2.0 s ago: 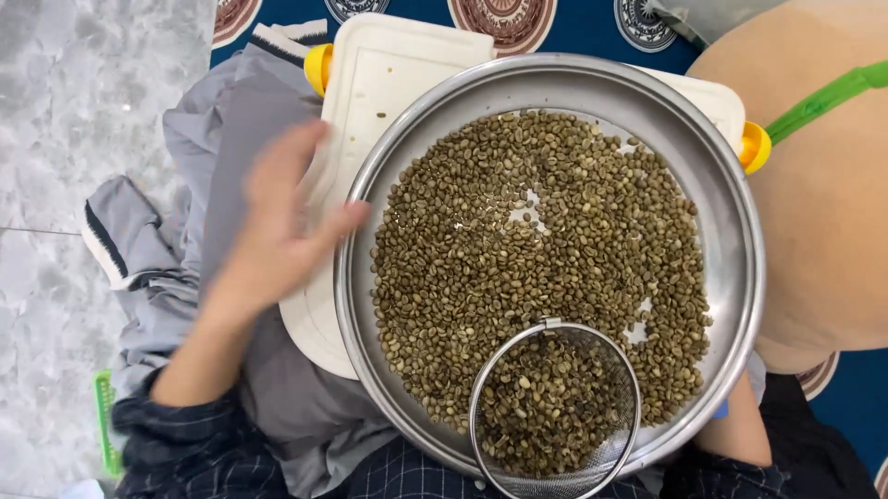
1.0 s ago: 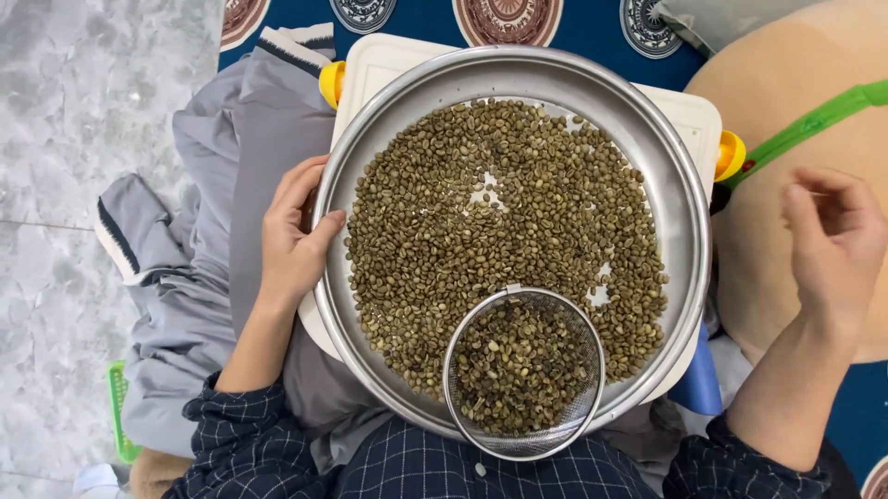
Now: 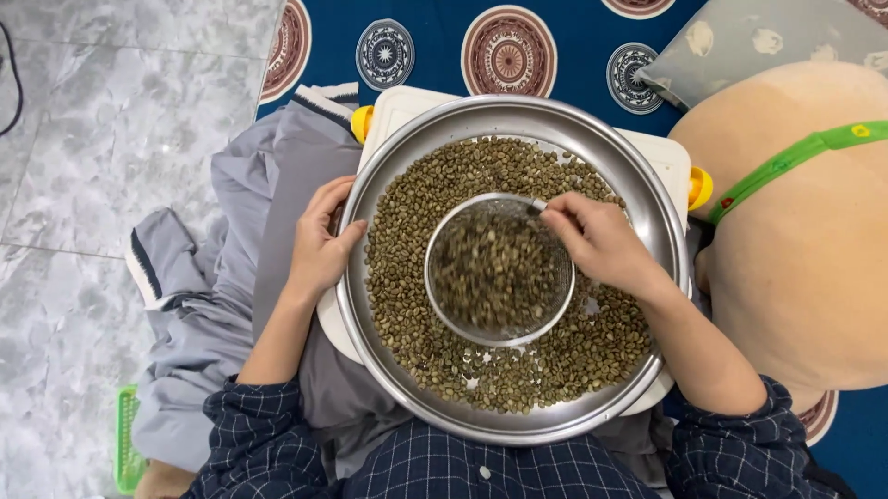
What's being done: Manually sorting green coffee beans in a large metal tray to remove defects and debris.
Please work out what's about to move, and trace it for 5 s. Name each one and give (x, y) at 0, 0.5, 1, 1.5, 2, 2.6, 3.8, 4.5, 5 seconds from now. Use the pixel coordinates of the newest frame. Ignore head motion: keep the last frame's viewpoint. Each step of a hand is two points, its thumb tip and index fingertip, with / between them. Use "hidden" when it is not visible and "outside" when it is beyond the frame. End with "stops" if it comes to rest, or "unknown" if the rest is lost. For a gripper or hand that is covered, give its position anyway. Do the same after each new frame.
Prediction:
small round mesh sieve with beans: (499, 269) (502, 227) (502, 227) (502, 227) (502, 227) (491, 242) (498, 171) stops
left hand: (364, 225)/(360, 185) (387, 213)/(392, 192) (459, 284)/(465, 283) (476, 334)/(473, 328) (466, 346)/(469, 334) (502, 391)/(508, 356) (481, 262)/(479, 260) (474, 267)/(476, 263) (464, 251)/(473, 251)
right hand: (548, 217)/(542, 224) (601, 230)/(593, 226) (565, 297)/(564, 292) (567, 299)/(551, 297) (541, 306)/(535, 292) (550, 258)/(558, 283) (534, 286)/(529, 278) (518, 277)/(505, 272) (499, 283)/(493, 279)

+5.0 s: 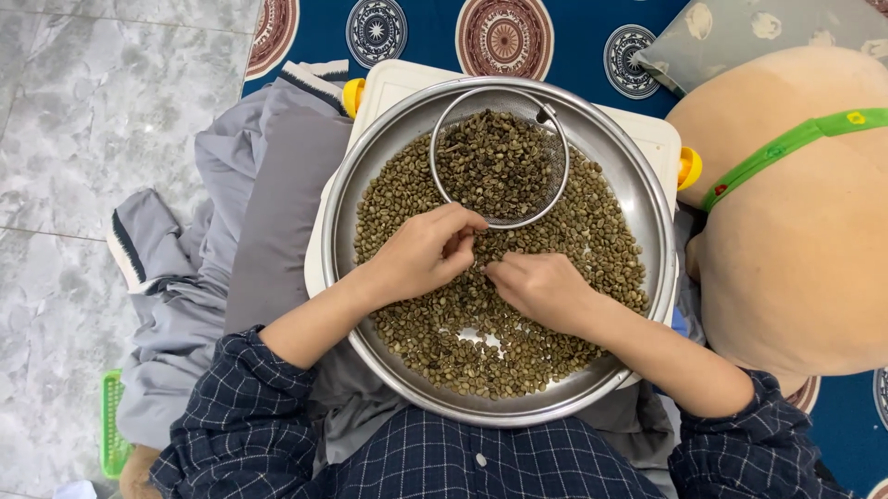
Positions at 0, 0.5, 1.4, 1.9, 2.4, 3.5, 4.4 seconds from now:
left hand: (465, 238)/(474, 238) (466, 246)/(474, 247) (462, 236)/(467, 249) (480, 256)/(481, 249) (475, 245)/(478, 244) (471, 261)/(476, 260) (474, 254)/(477, 250)
right hand: (499, 271)/(492, 268) (522, 254)/(509, 249) (545, 241)/(533, 244) (507, 261)/(501, 250) (519, 250)/(511, 250) (506, 272)/(501, 270) (513, 265)/(501, 255)

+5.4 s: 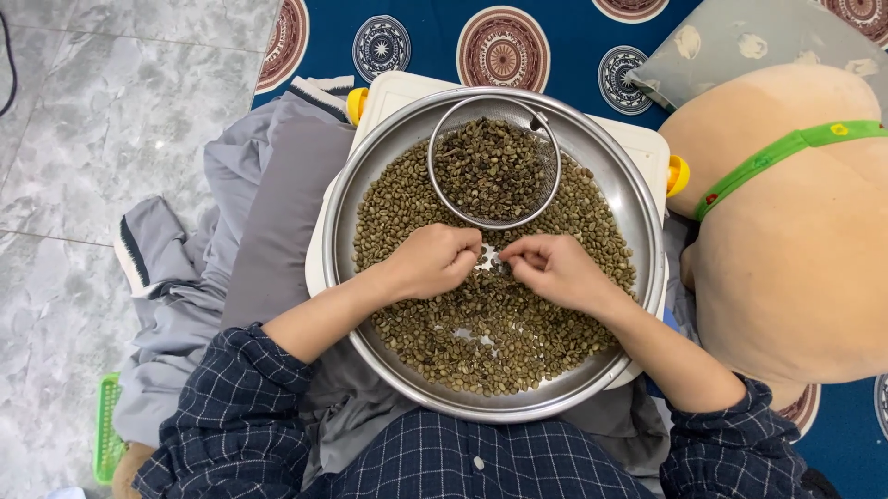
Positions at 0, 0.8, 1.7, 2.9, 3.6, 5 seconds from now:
left hand: (468, 249)/(467, 264) (482, 273)/(488, 267) (485, 260)/(489, 259) (471, 271)/(482, 268) (471, 272)/(466, 269) (470, 277)/(476, 264)
right hand: (524, 263)/(507, 261) (533, 262)/(520, 267) (543, 253)/(531, 255) (536, 251)/(528, 269) (542, 486)/(516, 478) (518, 314)/(514, 298)

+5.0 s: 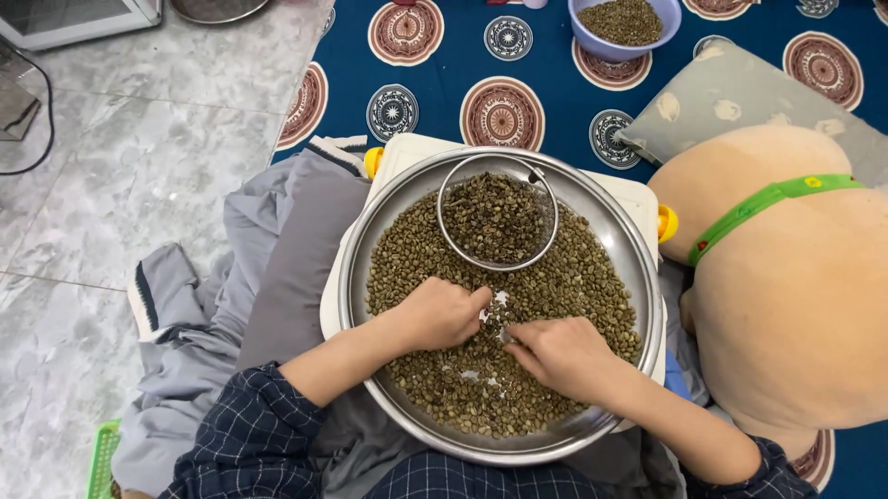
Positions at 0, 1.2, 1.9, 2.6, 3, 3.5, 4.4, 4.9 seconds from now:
left hand: (470, 314)/(475, 303) (464, 301)/(468, 316) (482, 307)/(491, 316) (479, 334)/(474, 326) (481, 322)/(483, 314) (471, 299)/(474, 316) (485, 319)/(484, 315) (481, 304)/(480, 301)
right hand: (516, 350)/(512, 335) (531, 317)/(521, 328) (503, 328)/(502, 334) (508, 340)/(504, 321) (506, 331)/(506, 323) (546, 310)/(542, 316) (509, 331)/(510, 326) (548, 315)/(538, 323)

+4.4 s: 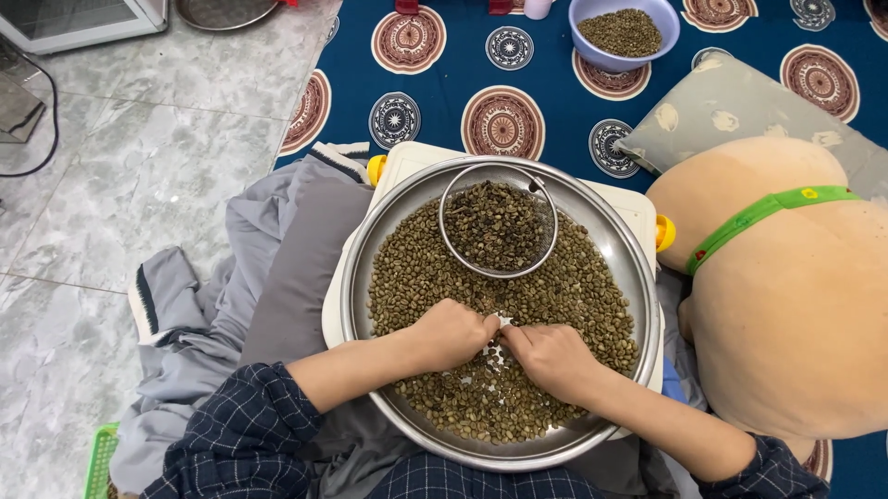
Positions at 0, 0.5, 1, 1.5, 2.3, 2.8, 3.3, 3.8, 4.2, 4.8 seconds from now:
left hand: (485, 326)/(484, 322) (481, 311)/(480, 309) (480, 317)/(479, 311) (482, 333)/(489, 323) (487, 337)/(481, 331) (487, 335)/(487, 332) (483, 335)/(483, 340) (489, 337)/(494, 329) (494, 330)/(489, 324) (505, 310)/(482, 340)
right hand: (509, 339)/(510, 333) (547, 322)/(537, 331) (518, 342)/(508, 332) (550, 319)/(545, 324) (521, 347)/(513, 328) (541, 324)/(535, 327) (544, 348)/(544, 356) (515, 345)/(509, 335) (524, 339)/(521, 334) (545, 310)/(548, 337)

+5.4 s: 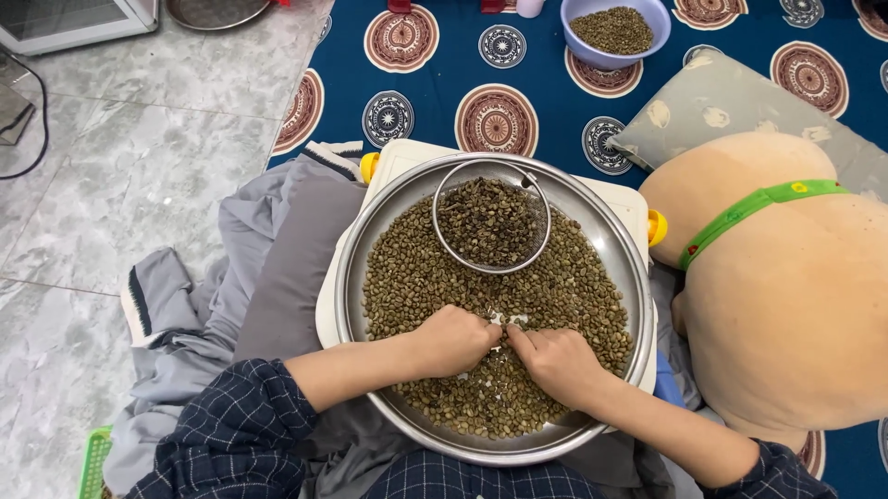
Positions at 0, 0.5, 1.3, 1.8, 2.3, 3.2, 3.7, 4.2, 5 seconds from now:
left hand: (491, 337)/(485, 333) (492, 330)/(490, 325) (498, 347)/(493, 322) (490, 343)/(486, 337) (482, 321)/(486, 334) (503, 340)/(501, 333) (503, 335)/(502, 328) (492, 329)/(490, 347) (500, 332)/(502, 336)
right hand: (518, 338)/(512, 327) (533, 323)/(528, 332) (534, 365)/(543, 324) (530, 351)/(523, 329) (581, 313)/(587, 331) (546, 353)/(536, 324) (569, 317)/(557, 330) (567, 321)/(587, 362) (545, 351)/(544, 335)

